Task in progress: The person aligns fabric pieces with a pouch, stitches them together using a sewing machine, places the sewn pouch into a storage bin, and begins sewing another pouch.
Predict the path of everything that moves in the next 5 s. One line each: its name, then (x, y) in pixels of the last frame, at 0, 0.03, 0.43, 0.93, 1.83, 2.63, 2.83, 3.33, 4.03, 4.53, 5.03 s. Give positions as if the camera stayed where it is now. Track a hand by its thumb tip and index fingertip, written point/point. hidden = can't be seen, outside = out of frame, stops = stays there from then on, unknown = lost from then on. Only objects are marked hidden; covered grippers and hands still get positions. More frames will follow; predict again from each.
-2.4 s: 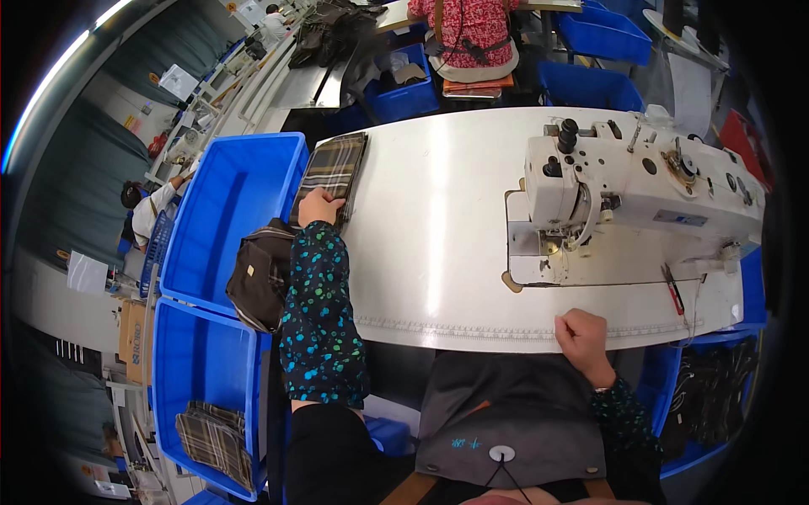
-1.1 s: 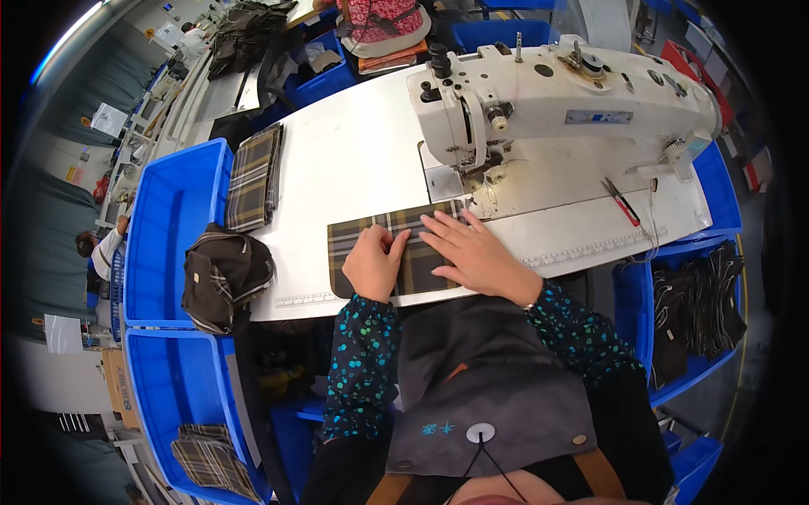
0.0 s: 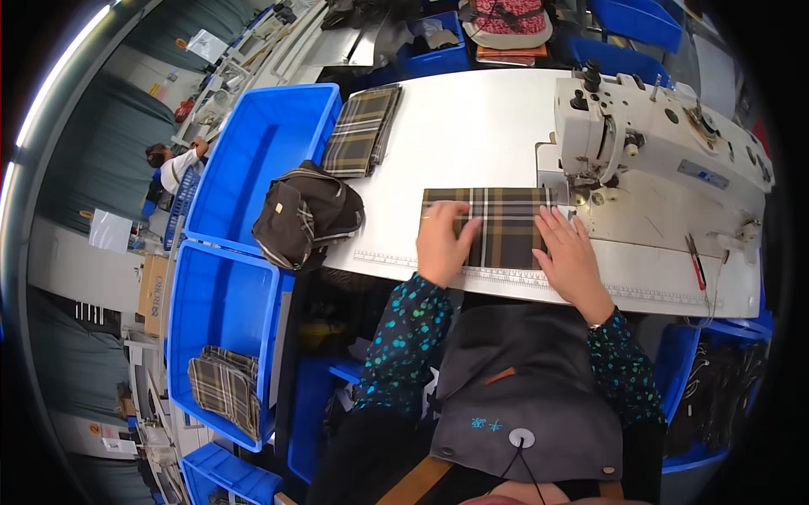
plaid fabric panel: (488, 229) (485, 228) (478, 227) (478, 227) (478, 227) (478, 227) (478, 227) (478, 227) (492, 288) (496, 290) hidden
dark brown zippered pouch: (307, 212) (307, 212) (297, 214) (185, 273) (526, 327) (540, 340) (537, 324) (493, 219) (515, 212) (514, 210) (518, 215)
left hand: (470, 220)/(458, 213) (455, 218)/(441, 208) (265, 233)/(259, 239) (146, 316)/(146, 315) (469, 324)/(476, 324) (444, 355)/(453, 338) (413, 345)/(419, 323) (410, 240)/(412, 208) (537, 214)/(535, 204) (536, 210)/(537, 196) (537, 207)/(534, 197)

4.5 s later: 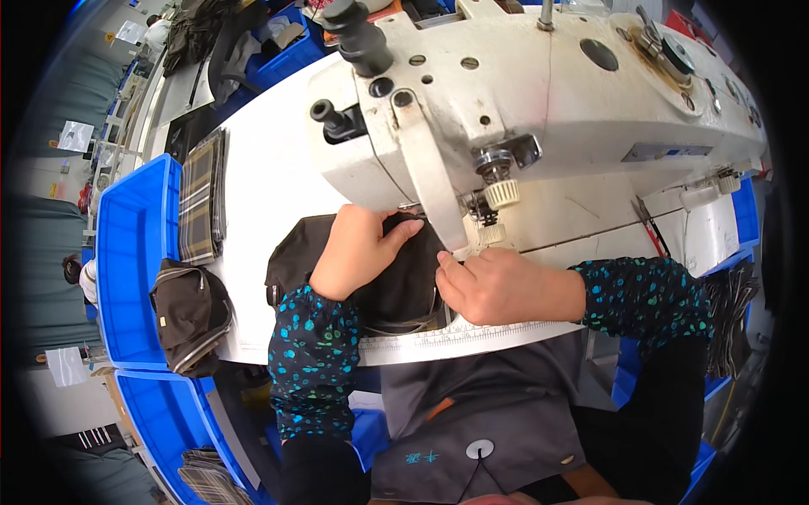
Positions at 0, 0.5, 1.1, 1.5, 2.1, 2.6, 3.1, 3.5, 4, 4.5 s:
plaid fabric panel: (402, 328) hidden hidden hidden (417, 319) (418, 308) (415, 285) (315, 298) (320, 300) (319, 278)
dark brown zippered pouch: (360, 278) (370, 283) (370, 282) (368, 283) (356, 267) (357, 259) (354, 238) (345, 242) (347, 240) (333, 224)
left hand: (415, 228)/(412, 207) (416, 223)/(409, 210) (414, 219)/(408, 199) (416, 212)/(402, 202) (418, 211)/(411, 190) (422, 196)/(419, 182) (397, 191)/(398, 169) (430, 276)/(441, 247) (436, 273)/(448, 250) (436, 232)/(442, 215)
right hand: (460, 289)/(454, 271) (460, 287)/(457, 272) (459, 285)/(463, 271) (461, 284)/(467, 270) (466, 280)/(468, 266) (466, 266)/(468, 257) (467, 258)/(455, 242) (474, 297)/(467, 279) (470, 305)/(469, 288) (471, 273)/(452, 249)

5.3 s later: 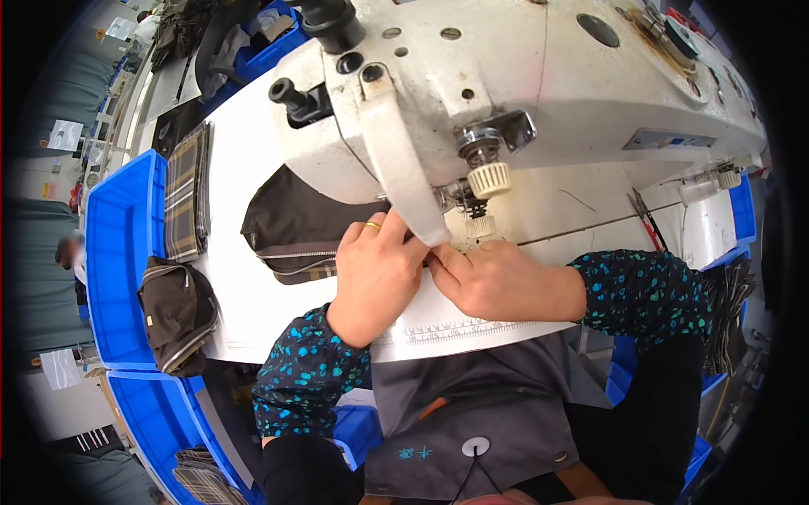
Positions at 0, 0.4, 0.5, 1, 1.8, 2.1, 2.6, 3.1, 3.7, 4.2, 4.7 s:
plaid fabric panel: (306, 274) (304, 265) (301, 263) (298, 248) hidden hidden hidden hidden hidden hidden (394, 303)
dark brown zippered pouch: (319, 217) (314, 216) (312, 214) (309, 211) (316, 235) (309, 239) (302, 233) (309, 234) (310, 238) (317, 249) (348, 277)
left hand: (416, 251)/(426, 233) (413, 231)/(424, 209) (410, 228)/(421, 209) (409, 235)/(421, 206) (414, 231)/(426, 198) (406, 230)/(413, 206) (402, 225)/(402, 207) (402, 228)/(409, 210) (408, 233)/(421, 205) (416, 236)/(423, 204) (406, 222)/(393, 211)
right hand: (455, 280)/(443, 259) (451, 270)/(438, 248) (450, 268)/(438, 249) (445, 266)/(439, 254) (444, 258)/(444, 249) (443, 254)/(446, 249) (447, 244)/(452, 231) (434, 291)/(447, 281) (442, 244)/(441, 236) (450, 243)/(449, 238) (453, 228)/(430, 210)

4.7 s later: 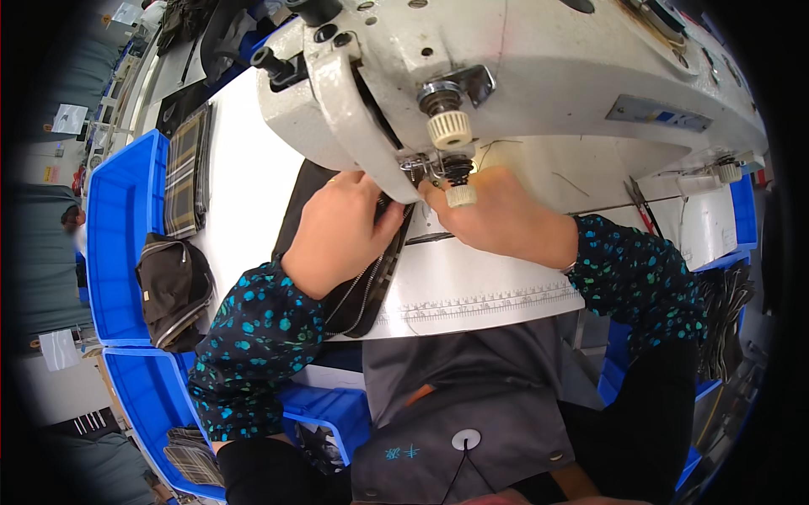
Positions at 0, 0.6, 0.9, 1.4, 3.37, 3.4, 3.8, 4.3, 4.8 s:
plaid fabric panel: (383, 280) (428, 292) hidden hidden hidden hidden hidden (379, 272) hidden
dark brown zippered pouch: (339, 252) (378, 278) (378, 279) (373, 280) (362, 242) (362, 239) (371, 235) (361, 220) (348, 216)
left hand: (397, 200)/(385, 188) (379, 220)/(373, 200) (402, 237)/(418, 209) (408, 242)/(422, 212) (408, 225)/(420, 209) (408, 219)/(417, 206) (401, 215)/(411, 183) (340, 179)/(328, 170) (429, 268)/(435, 246)
right hand: (446, 208)/(423, 189) (449, 235)/(432, 227) (444, 244)/(449, 234) (457, 289)/(450, 263) (455, 278)/(453, 252) (455, 274)/(453, 249) (455, 246)/(442, 226) (439, 247)/(443, 244) (447, 256)/(445, 250)

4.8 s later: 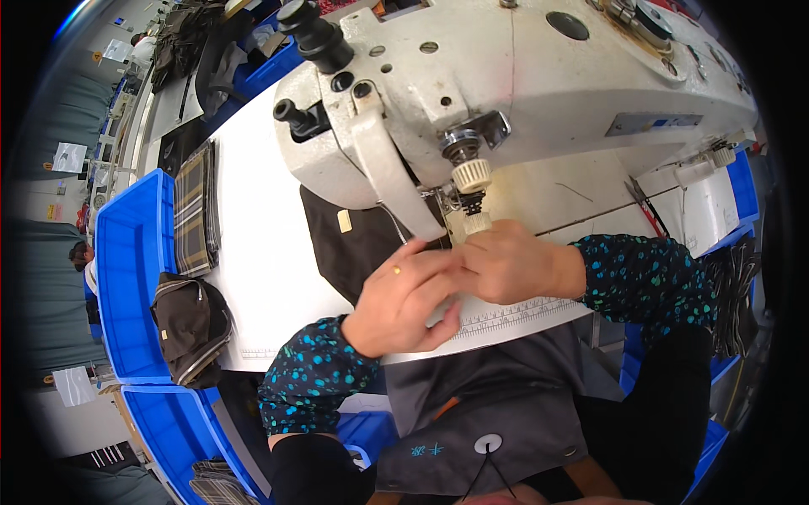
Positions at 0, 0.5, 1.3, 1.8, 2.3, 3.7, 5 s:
dark brown zippered pouch: (364, 246) (369, 228) (363, 244) (362, 248) (334, 210) (340, 214) (324, 241)
left hand: (446, 289)/(451, 269) (417, 259)/(439, 236) (425, 290)/(446, 271) (429, 288)/(448, 274) (419, 241)/(435, 223) (403, 240)/(422, 215) (419, 245)/(418, 217)
right hand: (462, 276)/(459, 270) (460, 244)/(471, 245) (479, 313)/(465, 280) (478, 322)/(467, 293) (466, 271)/(446, 250) (461, 266)/(435, 242) (460, 247)/(452, 229)

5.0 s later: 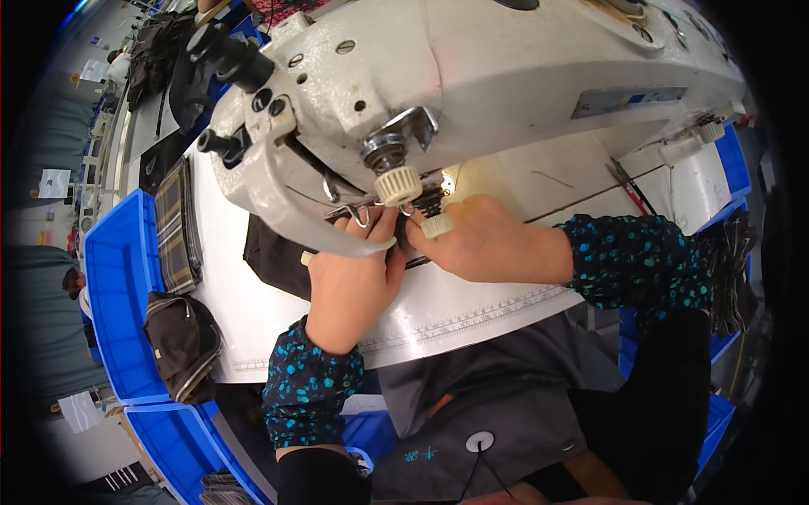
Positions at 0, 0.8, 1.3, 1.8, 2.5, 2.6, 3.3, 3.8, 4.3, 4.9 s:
dark brown zippered pouch: (297, 252) (305, 253) (299, 248) (310, 258) (304, 260) (302, 257) (297, 260) (309, 260) (313, 252) (312, 246)
left hand: (393, 247)/(389, 218) (391, 245)/(397, 214) (366, 256)/(382, 214) (388, 256)/(403, 228) (398, 242)/(403, 218) (395, 241)/(401, 215) (389, 234)/(380, 219) (391, 251)/(401, 231) (403, 247)/(402, 207) (403, 239)/(403, 203)
right hand: (436, 245)/(426, 227) (431, 264)/(410, 242) (416, 279)/(405, 246) (435, 279)/(427, 258) (438, 274)/(440, 259) (438, 269)/(442, 258) (439, 271)/(445, 263) (437, 272)/(443, 263) (440, 266)/(437, 253) (445, 260)/(423, 239)

